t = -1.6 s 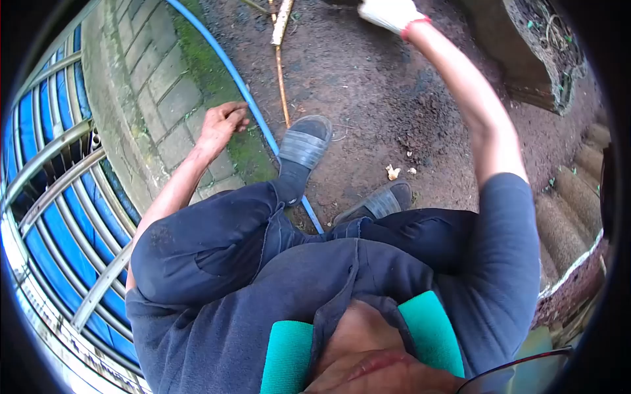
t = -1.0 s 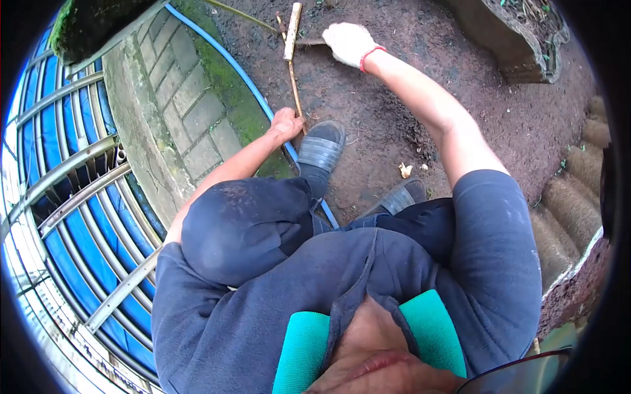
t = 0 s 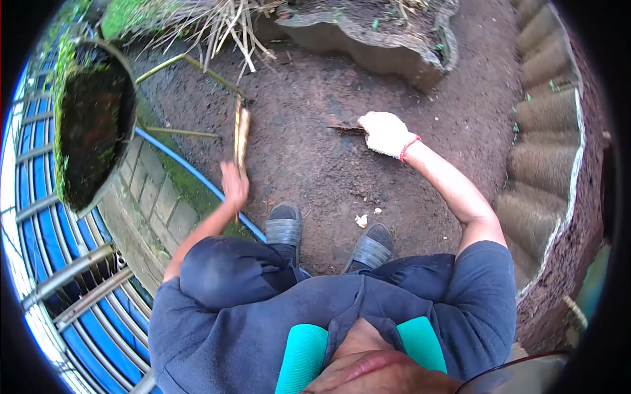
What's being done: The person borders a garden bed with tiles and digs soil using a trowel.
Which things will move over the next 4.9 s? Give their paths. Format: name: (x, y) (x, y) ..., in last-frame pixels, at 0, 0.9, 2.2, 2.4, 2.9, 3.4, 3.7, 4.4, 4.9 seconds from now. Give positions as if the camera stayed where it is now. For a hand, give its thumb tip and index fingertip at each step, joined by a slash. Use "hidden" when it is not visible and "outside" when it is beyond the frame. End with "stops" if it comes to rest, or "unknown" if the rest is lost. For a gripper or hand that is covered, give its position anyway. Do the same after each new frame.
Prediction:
hand trowel with green paint: (349, 128) (344, 130) (202, 98) (218, 117) (217, 109) (217, 101) (223, 132) (202, 135) (239, 153)
orange stick with thick pale end: (240, 148) outside stops
left hand: (241, 165)/(237, 165) (221, 143)/(230, 126) (153, 160)/(146, 161) stops
right hand: (369, 132)/(365, 127) (358, 134)/(358, 127) (203, 91)/(202, 88) (220, 112)/(222, 108) (213, 94)/(218, 90) (220, 110)/(227, 104) (221, 124)/(225, 119) (202, 127)/(201, 129) (235, 146)/(241, 143)

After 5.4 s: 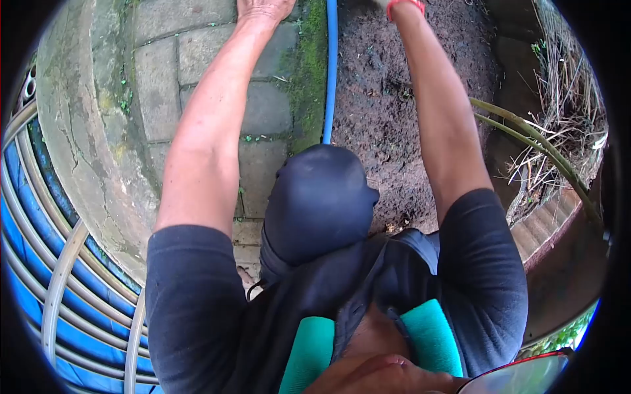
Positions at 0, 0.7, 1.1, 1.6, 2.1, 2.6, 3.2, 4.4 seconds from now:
hand trowel with green paint: (396, 97) (360, 31) (339, 110) (332, 136) (344, 179) (403, 156) (392, 109) (454, 169)
blue hose: (332, 71) (329, 102) (309, 125) (318, 178) (311, 185) (350, 147) stops

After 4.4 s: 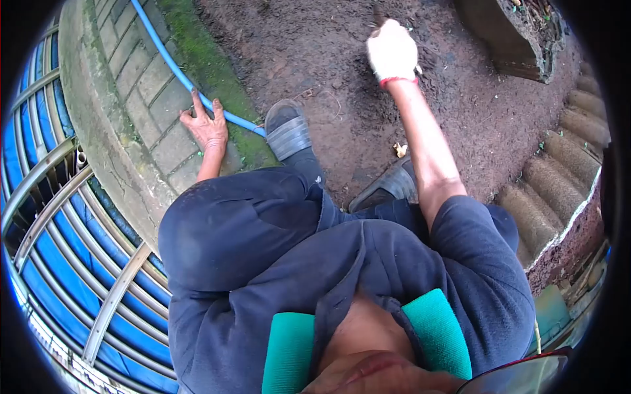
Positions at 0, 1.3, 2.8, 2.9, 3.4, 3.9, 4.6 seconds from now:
hand trowel with green paint: (379, 18) hidden hidden hidden (500, 70) (465, 64) (462, 105)
clump of yellow leaf scraps and weeds: (418, 69) (418, 69) (418, 69) (418, 69) (418, 69) (418, 69) (412, 100)
left hand: (217, 101)/(191, 91) (265, 89)/(240, 70) (339, 43)/(326, 28) (343, 34)/(326, 19) outside (401, 20)/(396, 4) (459, 88)/(466, 85)
right hand: (370, 37)/(375, 38) (321, 109)/(321, 101) (404, 113)/(401, 107) (371, 140)/(370, 137) (494, 78)/(493, 80) (474, 80)/(475, 76) (461, 116)/(461, 118)

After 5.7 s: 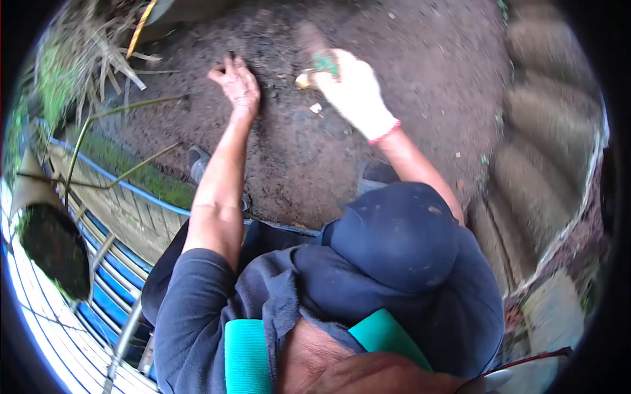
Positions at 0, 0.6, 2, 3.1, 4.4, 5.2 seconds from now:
hand trowel with green paint: (321, 57) (298, 42) (398, 31) stops
clump of yellow leaf scraps and weeds: (304, 80) (267, 62) (272, 61) (540, 332) (526, 271) (526, 271)
left hand: (238, 60)/(225, 56) (284, 63)/(300, 55) (268, 60)/(267, 51) (551, 346)/(551, 337) (549, 276)/(553, 285) (505, 238)/(521, 200)
right hand: (322, 76)/(325, 67) (292, 52)/(287, 52) (272, 67)/(262, 47) (536, 352)/(549, 343) (476, 307)/(497, 302) (487, 324)/(490, 318)

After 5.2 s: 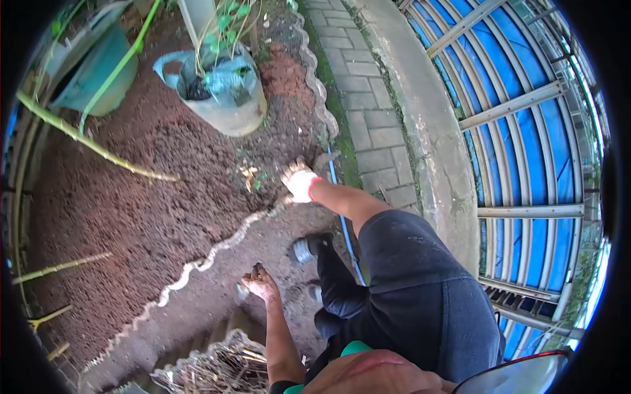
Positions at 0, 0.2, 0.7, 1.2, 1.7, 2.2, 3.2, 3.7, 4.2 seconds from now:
clump of yellow leaf scraps and weeds: (250, 176) (250, 176) (250, 176) (243, 179) (242, 174) (242, 174) (242, 174) (242, 174) (257, 163)
left hand: (257, 264)/(245, 265) (259, 280)/(261, 279) (226, 229)/(230, 230) (240, 248)/(239, 251) (236, 245)/(231, 249) (235, 253)/(230, 257) (254, 251)/(251, 260) (260, 243)/(256, 246) (263, 233)/(257, 240)
right hand: (286, 199)/(288, 175) (281, 199)/(289, 179) (278, 196)/(285, 178) (248, 175)/(245, 166) (273, 188)/(281, 174) (274, 185)/(284, 175) (279, 157)/(283, 152) (271, 154)/(273, 150) (260, 155)/(260, 148)

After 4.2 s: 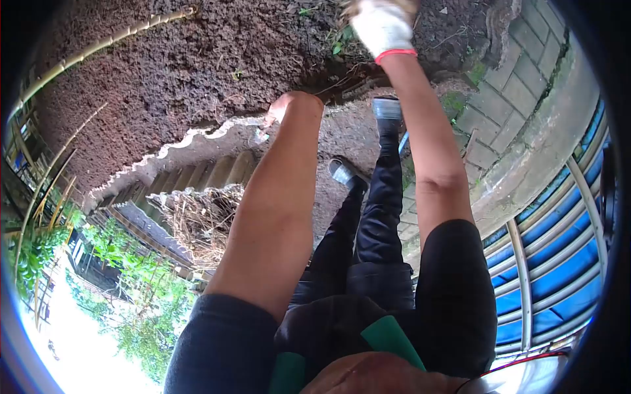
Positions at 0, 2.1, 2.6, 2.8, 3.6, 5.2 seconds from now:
clump of yellow leaf scraps and weeds: (347, 14) (391, 69) (391, 69) (391, 69) (391, 69) hidden

